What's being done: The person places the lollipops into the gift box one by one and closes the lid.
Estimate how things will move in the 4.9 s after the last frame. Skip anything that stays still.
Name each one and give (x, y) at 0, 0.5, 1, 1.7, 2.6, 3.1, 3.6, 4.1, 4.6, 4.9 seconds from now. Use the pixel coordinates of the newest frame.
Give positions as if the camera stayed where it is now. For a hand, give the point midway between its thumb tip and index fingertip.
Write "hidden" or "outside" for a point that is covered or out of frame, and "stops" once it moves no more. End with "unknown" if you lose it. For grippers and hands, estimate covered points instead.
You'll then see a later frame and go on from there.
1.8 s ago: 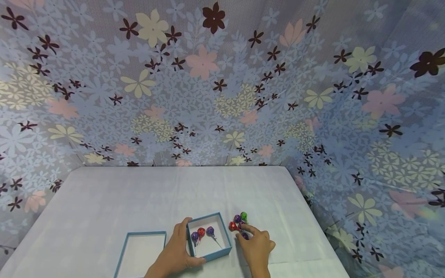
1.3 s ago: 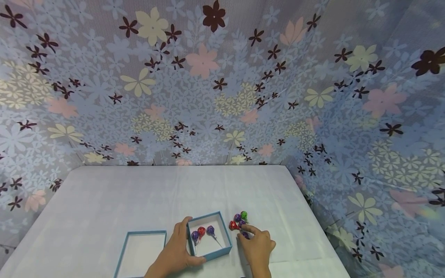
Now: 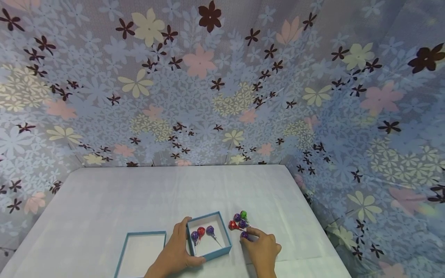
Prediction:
purple lollipop: (244, 236) (245, 235) (245, 231) (231, 224) (209, 224) (207, 226) stops
right hand: (249, 233) (250, 235) (250, 231) (236, 222) (213, 223) (212, 225) stops

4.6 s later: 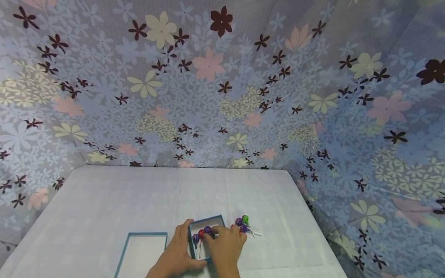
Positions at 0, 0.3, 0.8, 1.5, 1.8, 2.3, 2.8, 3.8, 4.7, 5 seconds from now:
right hand: (213, 230) (213, 231) (212, 231) (230, 218) (238, 222) (239, 226) (240, 226) stops

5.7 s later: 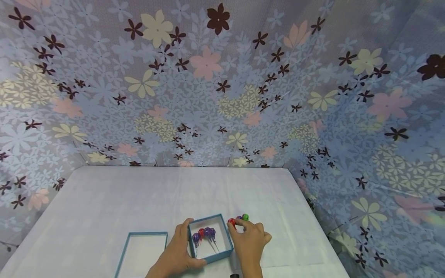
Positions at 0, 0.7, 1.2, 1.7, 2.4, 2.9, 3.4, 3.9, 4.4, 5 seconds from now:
red lollipop: (232, 222) (227, 222) (217, 223) (207, 226) (201, 229) stops
right hand: (237, 220) (231, 221) (220, 222) (211, 224) (205, 227) (204, 228) (204, 230) (206, 232) stops

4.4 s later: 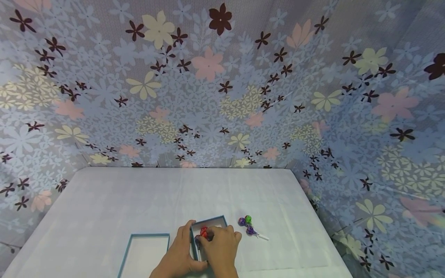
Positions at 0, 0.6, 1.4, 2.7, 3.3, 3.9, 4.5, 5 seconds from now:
right hand: (208, 234) (208, 235) (219, 226) (245, 222) (254, 223) stops

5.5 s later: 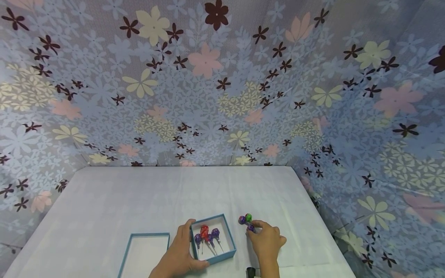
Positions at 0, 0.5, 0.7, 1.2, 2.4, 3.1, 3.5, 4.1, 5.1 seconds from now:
purple lollipop: (251, 228) (250, 228) (250, 228) (250, 227) (246, 222) (241, 221) (235, 222) (225, 225) (213, 230)
right hand: (256, 225) (256, 227) (257, 227) (255, 227) (251, 221) (246, 219) (240, 220) (228, 223) (217, 230)

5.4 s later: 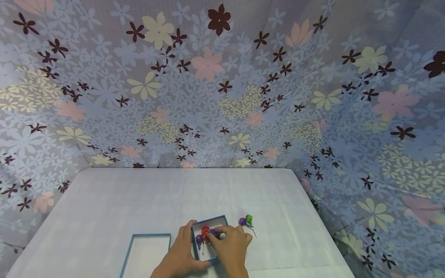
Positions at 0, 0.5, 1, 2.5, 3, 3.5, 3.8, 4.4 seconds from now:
right hand: (216, 231) (217, 232) (217, 232) (218, 231) (218, 229) (219, 226) (222, 224) (236, 220)

